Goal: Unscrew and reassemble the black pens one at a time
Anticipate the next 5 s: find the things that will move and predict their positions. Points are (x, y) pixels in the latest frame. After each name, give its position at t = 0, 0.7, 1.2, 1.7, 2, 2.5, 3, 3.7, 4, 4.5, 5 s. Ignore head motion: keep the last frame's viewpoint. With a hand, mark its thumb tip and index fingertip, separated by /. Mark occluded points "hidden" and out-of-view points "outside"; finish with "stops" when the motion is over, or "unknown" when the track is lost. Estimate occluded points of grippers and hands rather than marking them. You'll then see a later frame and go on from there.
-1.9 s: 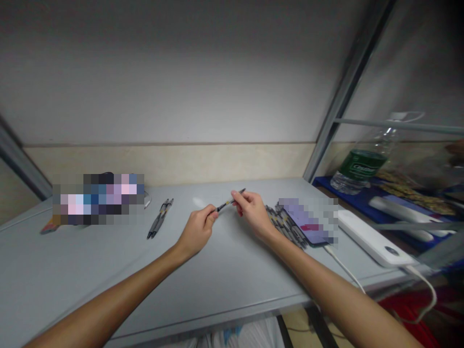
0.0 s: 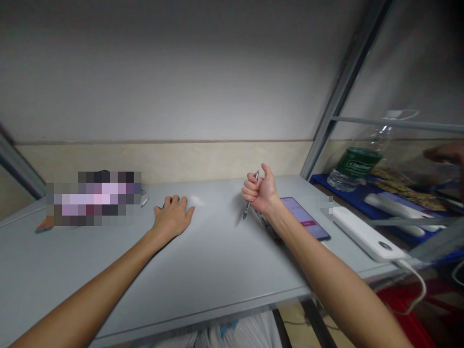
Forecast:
black retractable pen: (250, 197) (253, 196) (253, 196) (252, 198) (250, 198) (247, 198) (243, 219) (261, 224) (262, 226) (262, 226) hidden
black retractable pen: hidden hidden hidden hidden hidden (179, 201) (181, 202) (184, 204) (184, 204) (186, 203) (209, 212)
left hand: (192, 207)/(186, 204) (191, 206)/(184, 203) (191, 207)/(183, 205) (194, 207)/(183, 207) (194, 207)/(184, 206) (194, 207)/(184, 207) (176, 212)/(186, 206) (184, 207)/(186, 200) (183, 206)/(184, 202) (189, 206)/(191, 202) (215, 214)/(215, 207)
right hand: (258, 167)/(259, 182) (262, 168)/(262, 183) (261, 169)/(262, 184) (261, 168)/(262, 184) (256, 168)/(259, 185) (253, 168)/(248, 182) (231, 210)/(233, 201) (247, 213)/(249, 206) (252, 211)/(249, 206) (252, 214)/(251, 206) (215, 215)/(219, 217)

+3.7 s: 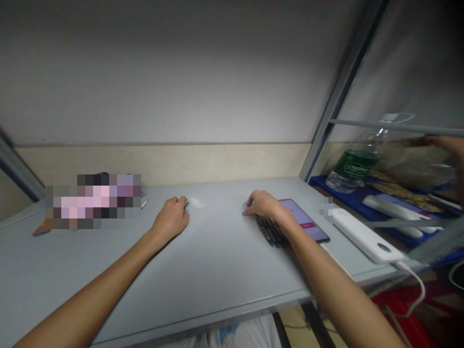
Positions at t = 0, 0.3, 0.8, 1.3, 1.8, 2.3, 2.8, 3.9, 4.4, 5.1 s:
black retractable pen: (184, 206) (184, 206) (186, 205) (210, 214) (213, 202) (212, 207) (212, 202) (215, 198) stops
left hand: (184, 209)/(186, 202) (183, 208)/(184, 204) (189, 208)/(191, 204) (215, 217)/(216, 209) (203, 205)/(206, 203) (199, 207)/(194, 214) (199, 202)/(199, 210) (197, 197)/(196, 197) stops
right hand: (247, 215)/(249, 208) (252, 213)/(249, 208) (252, 215)/(251, 208) (216, 217)/(219, 219) (228, 199)/(227, 208) (224, 207)/(222, 214) (224, 202)/(221, 206) (227, 195)/(226, 195) (228, 193)/(229, 205) (230, 193)/(229, 196)

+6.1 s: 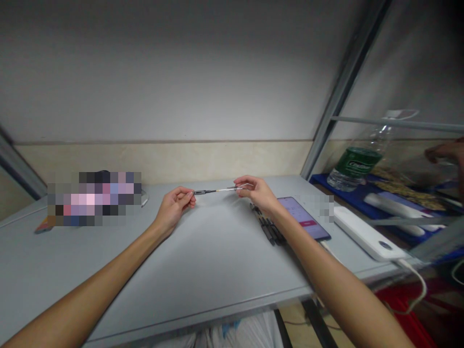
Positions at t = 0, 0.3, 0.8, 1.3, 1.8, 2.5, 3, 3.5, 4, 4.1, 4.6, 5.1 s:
black retractable pen: (216, 190) (214, 185) (203, 185) (215, 183) (216, 186) (216, 192) (217, 195) (216, 193) (216, 193) (216, 193) stops
right hand: (237, 191)/(235, 183) (242, 183)/(242, 180) (252, 171)/(256, 170) (243, 179)/(244, 175) (241, 181)/(242, 178) (232, 190)/(233, 186) (230, 188)/(235, 197) (232, 186)/(231, 193) (230, 189)/(230, 197) (228, 195)/(227, 190) (227, 199)/(225, 187) (228, 194)/(230, 203)

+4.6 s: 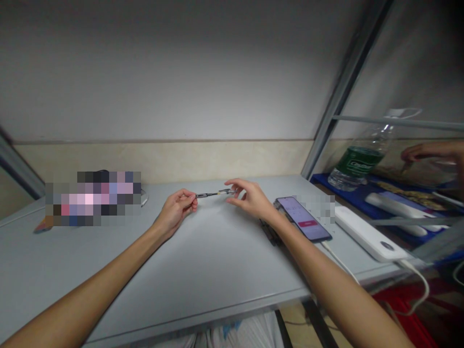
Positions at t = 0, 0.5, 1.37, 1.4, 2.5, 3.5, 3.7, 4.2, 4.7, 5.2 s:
black retractable pen: (216, 193) (216, 197) (216, 200) (216, 200) (248, 199) (253, 199) stops
black retractable pen: hidden hidden (159, 216) (159, 216) hidden hidden hidden hidden (191, 204) (192, 203)
left hand: (197, 197)/(194, 199) (200, 199)/(196, 200) (200, 203)/(204, 208) (200, 203)/(204, 208) (196, 204)/(190, 198) (184, 208)/(192, 200) (185, 208)/(192, 201) (185, 208)/(194, 202) (187, 209)/(196, 203) (188, 209)/(198, 202)
right hand: (227, 199)/(225, 187) (228, 193)/(230, 203) (227, 195)/(231, 204) (227, 194)/(231, 204) (263, 167)/(252, 182) (265, 168)/(266, 186) (265, 169)/(266, 186) (262, 170)/(265, 186) (263, 168)/(263, 186) (258, 171)/(261, 186)

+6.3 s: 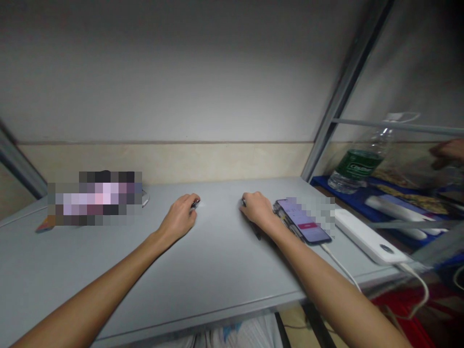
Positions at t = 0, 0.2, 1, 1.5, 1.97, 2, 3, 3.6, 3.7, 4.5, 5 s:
black retractable pen: (194, 205) (194, 204) (210, 211) (212, 210) (210, 210) (210, 210) (214, 201) (213, 196) stops
left hand: (193, 211)/(201, 203) (193, 210)/(200, 203) (209, 215)/(214, 210) (210, 212)/(209, 210) (199, 209)/(199, 211) (197, 210)/(198, 211) (200, 203)/(201, 205) (198, 197)/(198, 194) stops
right hand: (244, 206)/(244, 201) (248, 205)/(247, 202) (221, 208)/(220, 205) (219, 208)/(222, 213) (217, 209)/(225, 221) (216, 210)/(225, 222) (222, 201)/(225, 211) (227, 196)/(225, 201) (227, 195)/(226, 199) (230, 190)/(229, 200) (230, 194)/(230, 195)

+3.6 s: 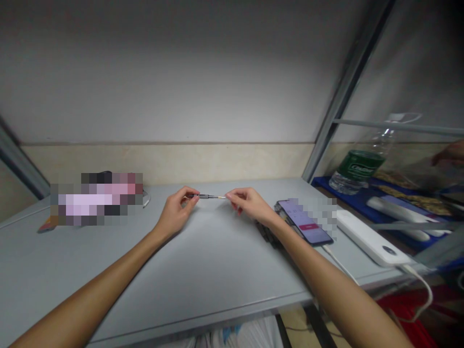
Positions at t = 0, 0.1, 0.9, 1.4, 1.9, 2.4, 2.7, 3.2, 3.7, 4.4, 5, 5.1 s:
black retractable pen: (215, 197) (216, 197) (217, 195) (217, 196) (217, 191) (216, 184) (216, 185) (216, 186) (217, 189) (216, 196) stops
left hand: (199, 197)/(199, 195) (201, 198)/(198, 196) (199, 196)/(198, 197) (199, 197)/(198, 197) (197, 193)/(194, 196) (190, 190)/(188, 191) (191, 190)/(189, 191) (191, 191)/(189, 191) (195, 193)/(193, 195) (199, 199)/(196, 198) stops
right hand: (228, 196)/(226, 201) (228, 196)/(227, 200) (232, 191)/(231, 201) (231, 195)/(231, 196) (235, 192)/(234, 190) (243, 184)/(243, 180) (244, 183)/(244, 175) (241, 184)/(241, 180) (236, 189)/(235, 184) (230, 194)/(230, 202) (229, 199)/(230, 196) (229, 200)/(229, 200)

